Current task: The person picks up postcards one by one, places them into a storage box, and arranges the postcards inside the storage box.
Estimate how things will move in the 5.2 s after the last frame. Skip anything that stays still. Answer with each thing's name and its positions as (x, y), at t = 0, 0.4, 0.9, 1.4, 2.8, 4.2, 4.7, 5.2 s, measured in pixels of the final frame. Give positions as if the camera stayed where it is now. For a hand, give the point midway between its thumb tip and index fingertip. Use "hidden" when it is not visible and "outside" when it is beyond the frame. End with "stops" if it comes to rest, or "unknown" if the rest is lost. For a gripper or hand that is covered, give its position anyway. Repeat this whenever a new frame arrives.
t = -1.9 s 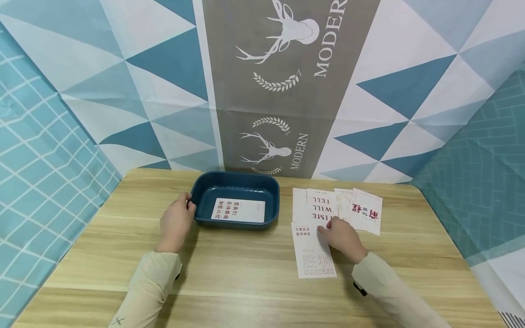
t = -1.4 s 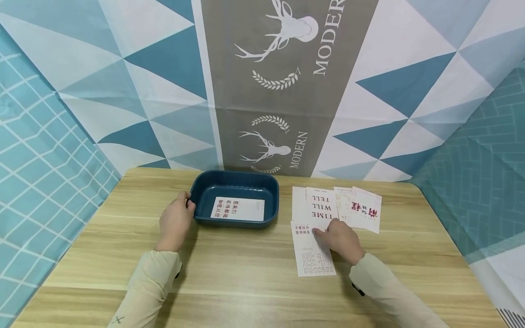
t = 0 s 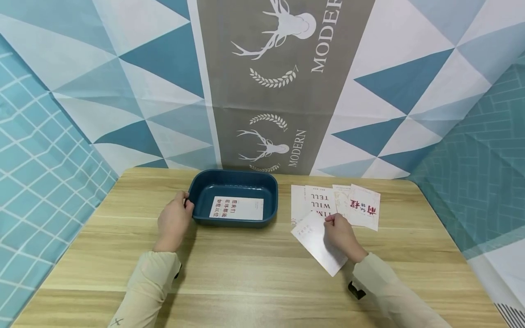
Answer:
white postcard with small red text and line drawing: (320, 243) (321, 235) (312, 217) (302, 205) (277, 191) (255, 185) (250, 186) (242, 186)
right hand: (324, 225) (324, 216) (312, 197) (297, 184) (267, 172) (244, 167) (238, 169) (230, 169)

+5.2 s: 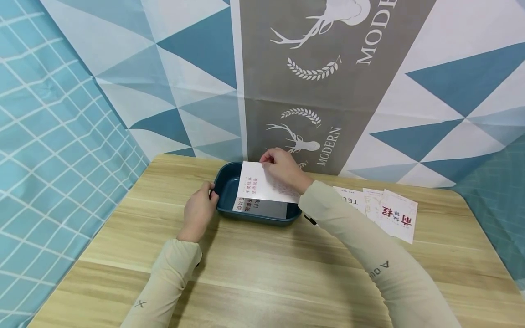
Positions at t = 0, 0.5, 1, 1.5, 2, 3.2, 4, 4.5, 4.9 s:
white postcard with small red text and line drawing: (269, 182) (263, 184) (259, 186) (260, 188) (259, 191) (259, 200) (258, 203) stops
right hand: (258, 164) (253, 166) (249, 168) (250, 170) (249, 173) (249, 184) (250, 190) (253, 192) (253, 195)

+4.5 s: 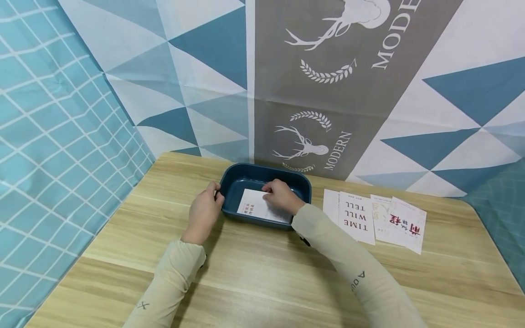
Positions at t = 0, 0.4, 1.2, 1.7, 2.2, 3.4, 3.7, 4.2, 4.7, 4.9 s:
right hand: (258, 194) (259, 197) (258, 199) (259, 199) (266, 188) (303, 178) (320, 179) (343, 182) (367, 189) (376, 193)

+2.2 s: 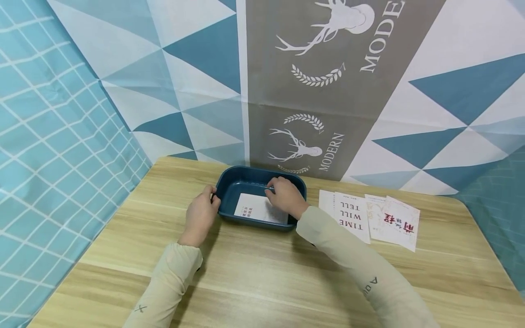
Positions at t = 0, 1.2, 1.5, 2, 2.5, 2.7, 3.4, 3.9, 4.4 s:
right hand: (262, 190) (297, 179) (314, 180) (337, 182) (360, 189) (370, 192) (402, 202) (413, 214) (415, 228)

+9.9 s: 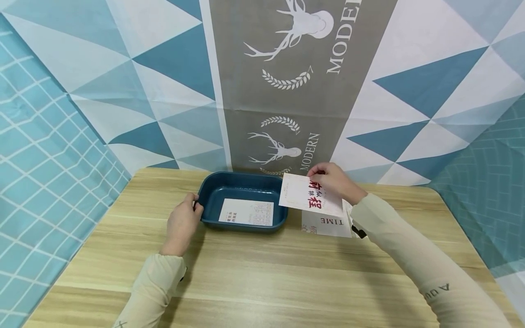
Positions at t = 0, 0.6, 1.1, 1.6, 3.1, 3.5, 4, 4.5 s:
white postcard with large red Chinese characters: (312, 194) (296, 193) (288, 193) (279, 193) (255, 197) (251, 200) (247, 204) (245, 209)
right hand: (306, 177) (291, 176) (283, 176) (274, 176) (250, 181) (247, 185) (242, 189) (240, 194)

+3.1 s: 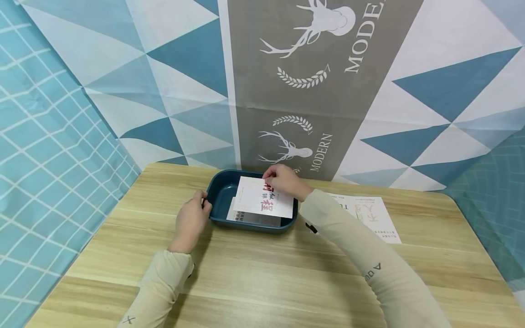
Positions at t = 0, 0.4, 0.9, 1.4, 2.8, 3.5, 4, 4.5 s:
white postcard with large red Chinese characters: (264, 197) (260, 200) (256, 204) (254, 208) stops
right hand: (260, 180) (256, 184) (252, 188) (249, 193) (253, 204) (253, 205) (253, 203) (259, 195)

